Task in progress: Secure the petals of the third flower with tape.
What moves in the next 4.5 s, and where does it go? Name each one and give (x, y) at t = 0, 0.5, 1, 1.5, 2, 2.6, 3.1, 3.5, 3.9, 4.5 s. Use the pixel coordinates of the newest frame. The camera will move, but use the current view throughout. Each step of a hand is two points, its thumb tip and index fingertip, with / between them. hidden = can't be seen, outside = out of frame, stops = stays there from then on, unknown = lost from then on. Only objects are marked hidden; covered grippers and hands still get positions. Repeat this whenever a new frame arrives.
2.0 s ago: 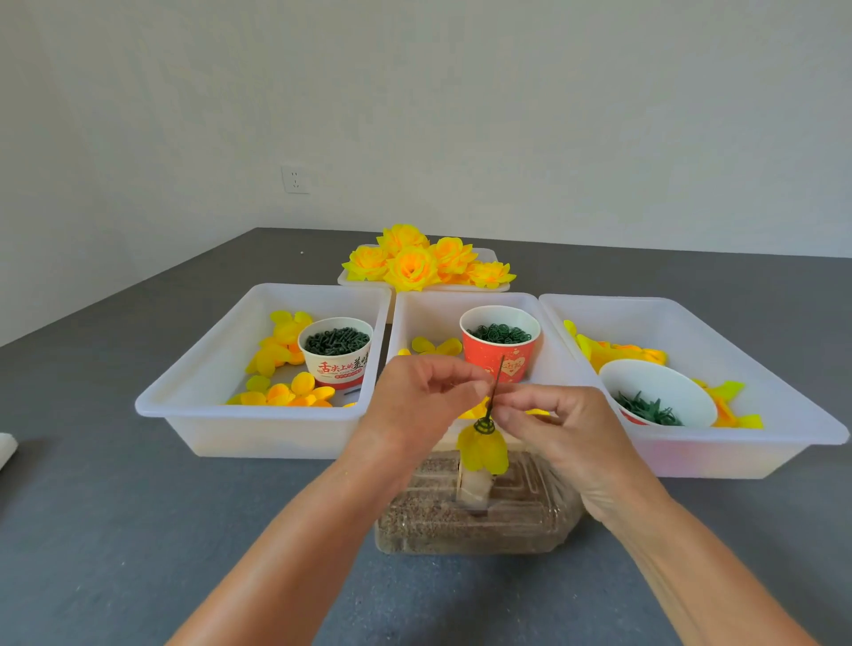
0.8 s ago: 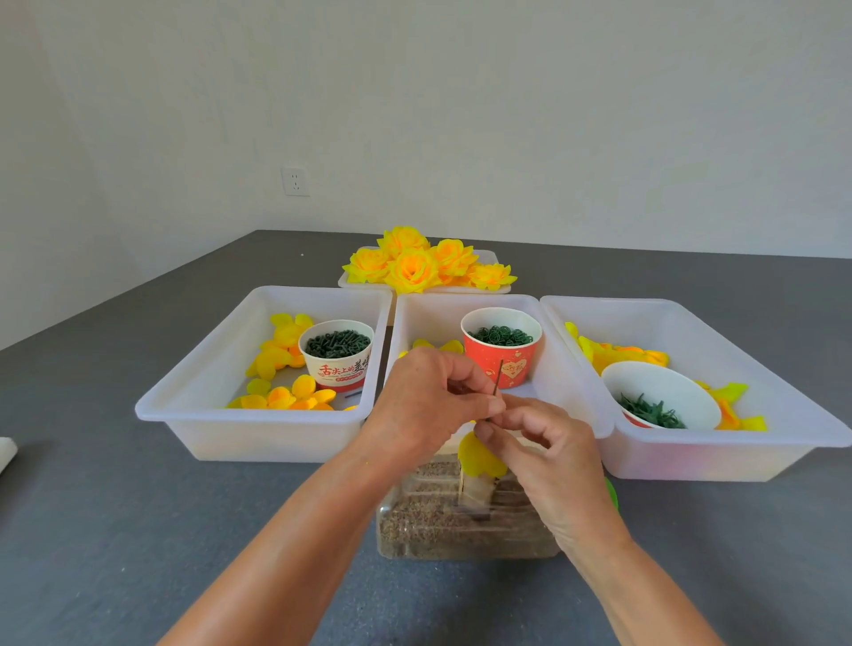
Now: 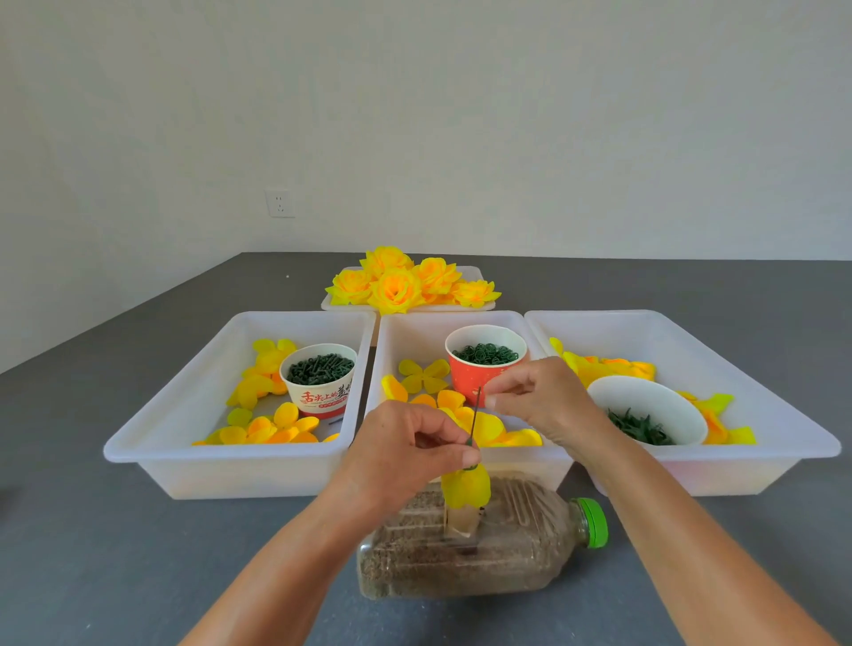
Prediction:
yellow rounded fabric petal layer: hidden hidden (467, 387) (464, 366) (459, 355) (470, 361) (476, 368) (474, 371) (475, 381) (480, 396)
left hand: (481, 456)/(477, 449) (482, 453)/(479, 450) (482, 448)/(475, 449) (457, 360)/(415, 332) (447, 355)/(445, 349) (461, 358)/(446, 367) (464, 372)/(454, 370) (476, 407)/(467, 407) (473, 405)/(480, 406) (471, 406)/(468, 402)
right hand: (484, 403)/(482, 394) (492, 414)/(485, 411) (491, 387)/(500, 383) (483, 367)/(489, 361) (475, 362)/(463, 345) (468, 359)/(471, 356) (478, 369)/(482, 364) (479, 374)/(478, 367) (484, 392)/(475, 369) (479, 400)/(474, 387)

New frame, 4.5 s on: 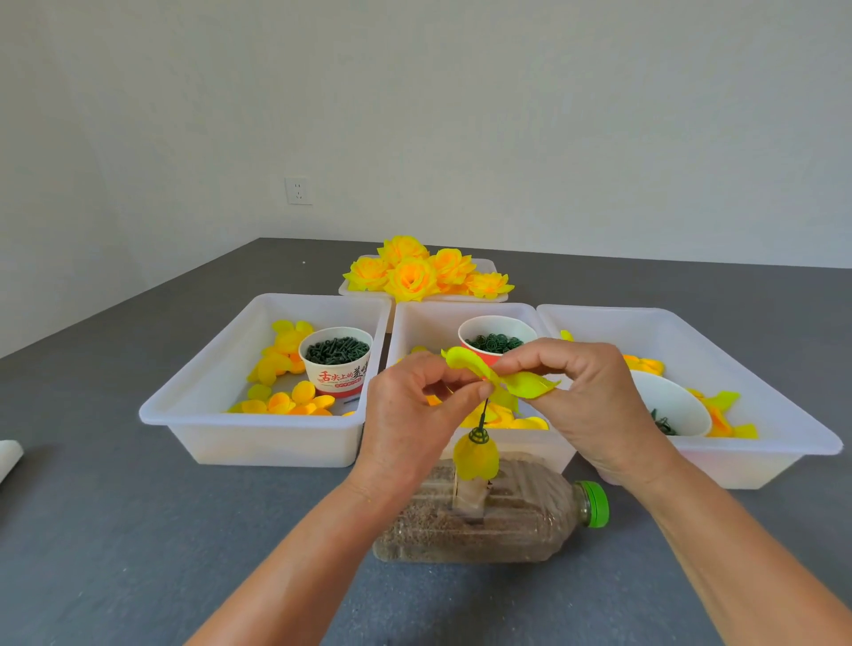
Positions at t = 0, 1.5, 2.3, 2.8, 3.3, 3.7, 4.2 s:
yellow rounded fabric petal layer: (495, 376) (486, 424) (488, 433) (487, 436) (477, 447) (479, 450) (485, 455)
left hand: (485, 385)/(484, 380) (482, 477)/(450, 445) (464, 414)/(469, 409) (469, 414)/(474, 413) (460, 415)/(466, 418) (455, 440)/(467, 438) (492, 422)/(489, 420)
right hand: (494, 380)/(491, 366) (490, 415)/(479, 405) (507, 418)/(486, 410) (504, 406)/(488, 410) (500, 426)/(487, 428) (504, 445)/(484, 433) (512, 427)/(489, 431)

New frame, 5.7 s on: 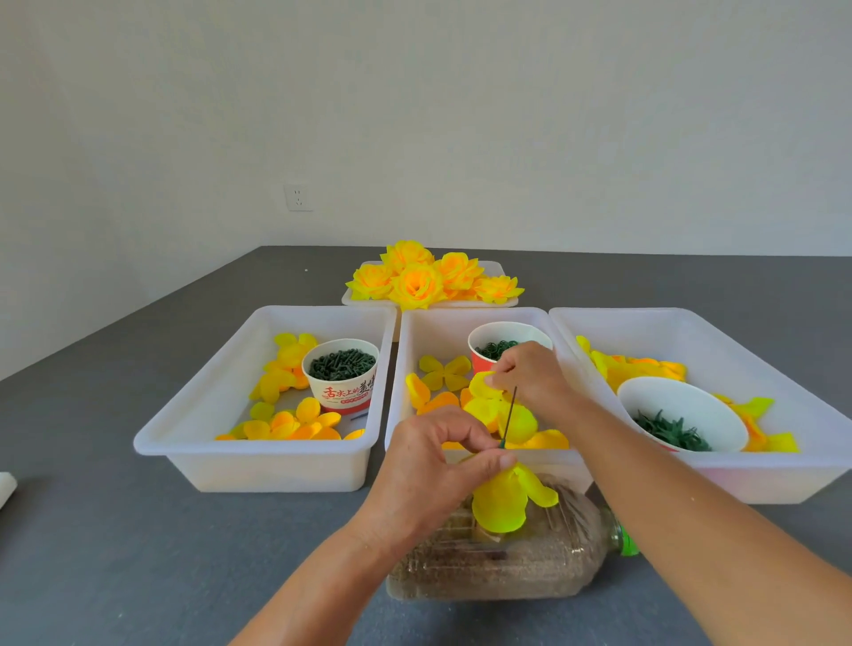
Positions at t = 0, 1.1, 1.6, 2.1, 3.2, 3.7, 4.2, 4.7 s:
yellow rounded fabric petal layer: (495, 405) (496, 350) (502, 354) (509, 366) (509, 402) (501, 411) (500, 419) (503, 437)
left hand: (516, 454)/(500, 456) (488, 349)/(488, 345) (490, 351)/(490, 345) (492, 362)/(493, 359) (494, 393)/(496, 388) (485, 390)/(489, 372) (448, 386)/(456, 385) (497, 422)/(472, 387)
right hand: (489, 377)/(494, 378) (531, 328)/(525, 312) (503, 363)/(500, 358) (515, 371)/(502, 352) (510, 398)/(511, 374) (542, 400)/(509, 388) (523, 407)/(518, 402) (521, 435)/(519, 421)

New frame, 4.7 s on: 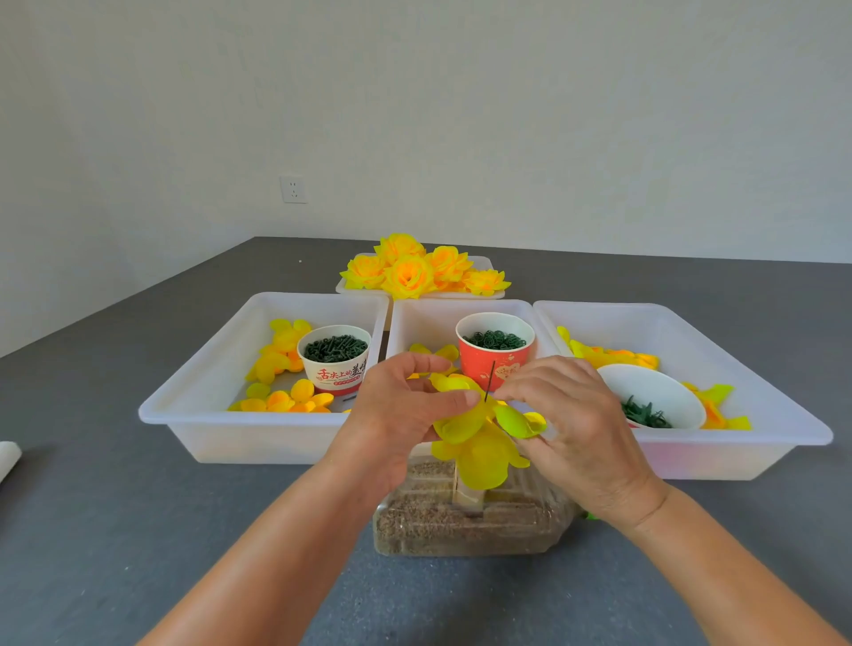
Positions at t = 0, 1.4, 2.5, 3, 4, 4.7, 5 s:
yellow rounded fabric petal layer: (482, 457) (482, 457) (482, 457) (472, 473) stops
yellow rounded fabric petal layer: (483, 408) (480, 423) (477, 431) (475, 438) (481, 449) stops
left hand: (478, 394)/(457, 364) (468, 405)/(464, 390) (468, 416)/(466, 405) (469, 418)/(465, 406) (488, 429)/(481, 405) (486, 421)/(483, 404) (491, 424)/(489, 421)
right hand: (499, 407)/(498, 394) (512, 426)/(493, 416) (502, 391)/(495, 389) (467, 426)/(475, 419) (471, 432)/(477, 418) (480, 435)/(475, 427) (485, 437)/(490, 421)

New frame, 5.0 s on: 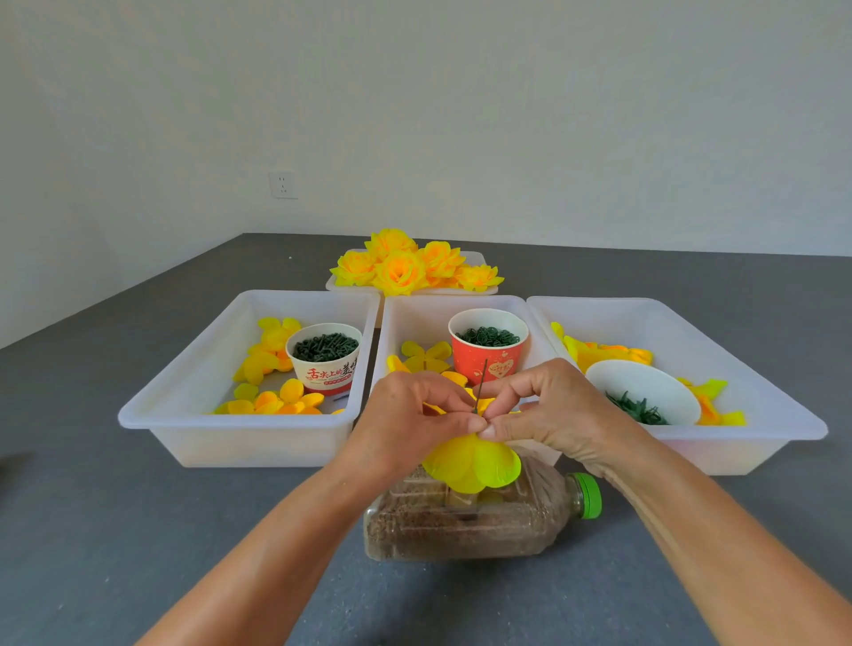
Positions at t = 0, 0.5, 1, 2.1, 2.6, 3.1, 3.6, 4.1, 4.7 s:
yellow pointed fabric petal layer: hidden hidden hidden (584, 317) (609, 308) (585, 296) (637, 299) (632, 310) (543, 318)
yellow pointed fabric petal layer: hidden hidden hidden hidden (595, 323) (557, 310) (620, 310) (598, 338) (598, 338)
right hand: (478, 438)/(483, 422) (479, 439)/(483, 421) (502, 408)/(501, 398) (604, 321)/(600, 325) (608, 304)/(613, 300) (592, 300)/(595, 288) (643, 316)/(636, 311) (627, 311)/(618, 314) (536, 320)/(536, 293)

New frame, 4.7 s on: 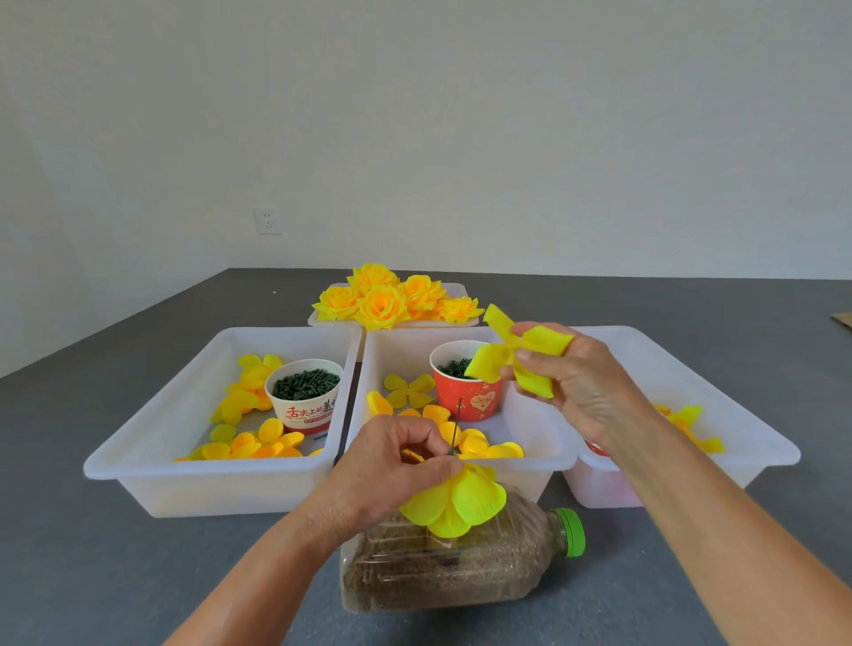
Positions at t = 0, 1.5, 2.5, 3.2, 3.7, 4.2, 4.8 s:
yellow pointed fabric petal layer: (516, 352) (452, 397) (460, 386) (455, 392) (452, 395) (448, 419) (450, 425)
left hand: (457, 460)/(447, 467) (459, 458)/(449, 466) (459, 460)/(448, 470) (459, 459)/(449, 468) (459, 461)/(452, 468) (460, 459)/(451, 470) (465, 453)/(461, 438)
right hand: (510, 354)/(509, 328) (459, 400)/(457, 383) (470, 378)/(466, 390) (465, 391)/(452, 374) (466, 399)/(461, 386) (479, 412)/(456, 398) (478, 416)/(460, 418)

